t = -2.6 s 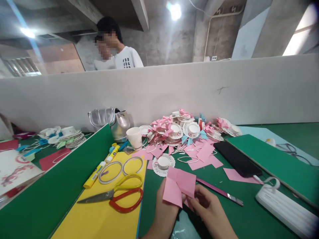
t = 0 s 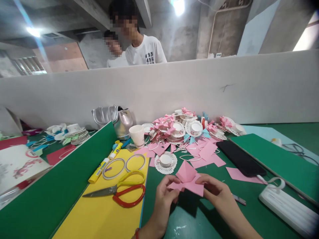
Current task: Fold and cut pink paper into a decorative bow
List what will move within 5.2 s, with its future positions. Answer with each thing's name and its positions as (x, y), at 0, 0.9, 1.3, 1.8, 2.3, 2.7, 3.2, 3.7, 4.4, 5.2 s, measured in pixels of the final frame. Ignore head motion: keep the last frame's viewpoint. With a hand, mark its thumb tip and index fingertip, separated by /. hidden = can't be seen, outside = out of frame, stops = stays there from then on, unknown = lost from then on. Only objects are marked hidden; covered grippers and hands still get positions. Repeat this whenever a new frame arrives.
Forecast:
folded pink paper: (186, 181) (178, 176) (179, 172) (181, 174) (180, 177) (179, 176) (177, 176) (177, 178) (180, 180) (183, 177)
left hand: (180, 190)/(179, 184) (177, 179)/(170, 185) (184, 185)/(183, 181) (188, 186)/(186, 186) (188, 185)/(185, 186) (186, 184)/(182, 187) (183, 183)/(181, 186) (180, 183)/(179, 184) (186, 188)/(183, 185) (186, 187)/(182, 179)
right hand: (197, 188)/(197, 186) (189, 193)/(188, 189) (193, 187)/(191, 187) (192, 188)/(192, 191) (192, 188)/(194, 190) (191, 187)/(193, 191) (189, 187)/(194, 190) (190, 187)/(197, 187) (189, 189)/(198, 193) (190, 188)/(196, 191)

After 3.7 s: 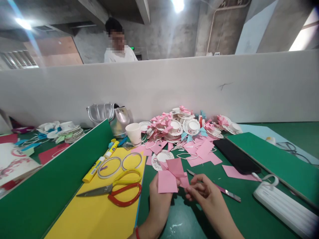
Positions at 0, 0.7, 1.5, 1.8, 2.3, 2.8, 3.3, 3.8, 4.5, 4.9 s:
folded pink paper: (173, 176) (177, 178) (179, 175) (178, 176) (181, 179) (189, 179) (197, 175) (196, 174) (196, 175) (199, 179)
left hand: (176, 181)/(175, 182) (182, 186)/(179, 183) (182, 185)/(179, 177) (179, 188)/(178, 181) (181, 188)/(178, 175) (181, 181)/(172, 178) (186, 189)/(185, 186) (184, 185)/(184, 183) (186, 186)/(187, 188) (187, 185)/(184, 188)
right hand: (187, 185)/(193, 185) (185, 187)/(194, 191) (187, 185)/(192, 188) (188, 186)/(196, 191) (191, 185)/(192, 187) (189, 195)/(187, 205) (190, 187)/(189, 188) (189, 185)/(188, 187) (192, 186)/(192, 191) (193, 188)/(194, 193)

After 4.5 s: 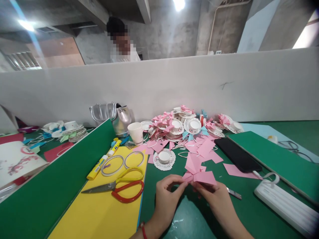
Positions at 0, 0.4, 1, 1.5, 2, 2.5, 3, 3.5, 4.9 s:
left hand: (187, 184)/(188, 185) (188, 182)/(185, 186) (187, 184)/(187, 186) (185, 183)/(177, 182) (184, 185)/(174, 185) (188, 183)/(174, 187) (187, 183)/(179, 188) (186, 185)/(178, 190) (182, 188)/(172, 186)
right hand: (193, 183)/(194, 188) (194, 185)/(195, 190) (195, 184)/(194, 185) (194, 184)/(194, 187) (194, 185)/(194, 187) (195, 188)/(192, 188) (194, 187)/(194, 185) (188, 187)/(198, 186) (197, 183)/(206, 179)

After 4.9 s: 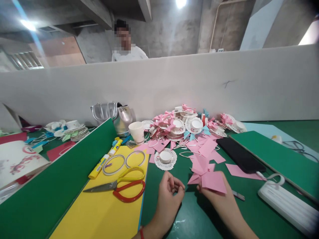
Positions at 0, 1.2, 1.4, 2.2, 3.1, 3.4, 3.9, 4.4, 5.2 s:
folded pink paper: (205, 175) (192, 179) (191, 179) (187, 185) (189, 183) (187, 186) (191, 190) (189, 189) (187, 188)
left hand: (184, 188)/(174, 187) (184, 190)/(184, 190) (185, 191)/(188, 195) (184, 183)/(177, 179) (189, 188)/(186, 180) (188, 188)/(187, 180) (185, 184)/(190, 186) (187, 185)/(185, 184) (190, 185)/(188, 180)
right hand: (199, 184)/(208, 180) (199, 186)/(204, 172) (200, 190)/(196, 178) (197, 194)/(194, 189) (196, 181)/(192, 179) (196, 182)/(192, 182) (200, 183)/(193, 187) (196, 181)/(196, 185) (199, 182)/(195, 180)

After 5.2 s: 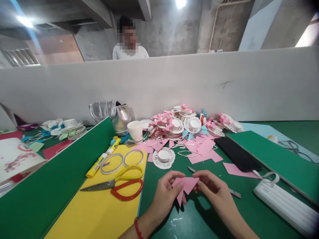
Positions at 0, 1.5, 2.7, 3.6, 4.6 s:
left hand: (187, 183)/(186, 178) (179, 180)/(179, 190) (185, 183)/(178, 181) (177, 177)/(174, 180) (184, 188)/(187, 192)
right hand: (196, 181)/(193, 179) (197, 184)/(198, 188) (194, 178)/(194, 183) (191, 182)/(192, 181) (191, 190)/(187, 191)

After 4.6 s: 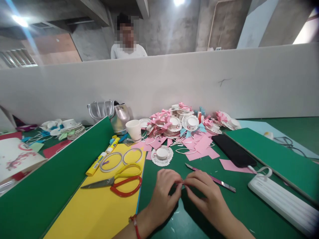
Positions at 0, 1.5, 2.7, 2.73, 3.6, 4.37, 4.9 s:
folded pink paper: (181, 183) (177, 184) (166, 182) stops
slim pink metal craft knife: (211, 178) (206, 176) (203, 193) (202, 193) (207, 190) (205, 186) (202, 184)
left hand: (180, 184)/(183, 187) (178, 186)/(175, 187) (177, 196)/(178, 193) (178, 197)/(178, 191) (182, 200)/(180, 183) (182, 199)/(179, 182) (181, 198)/(179, 182)
right hand: (187, 185)/(183, 187) (199, 174)/(195, 174) (194, 189)/(190, 192) (193, 189)/(189, 192) (192, 186)/(191, 193) (191, 183)/(190, 190) (188, 182)/(187, 189)

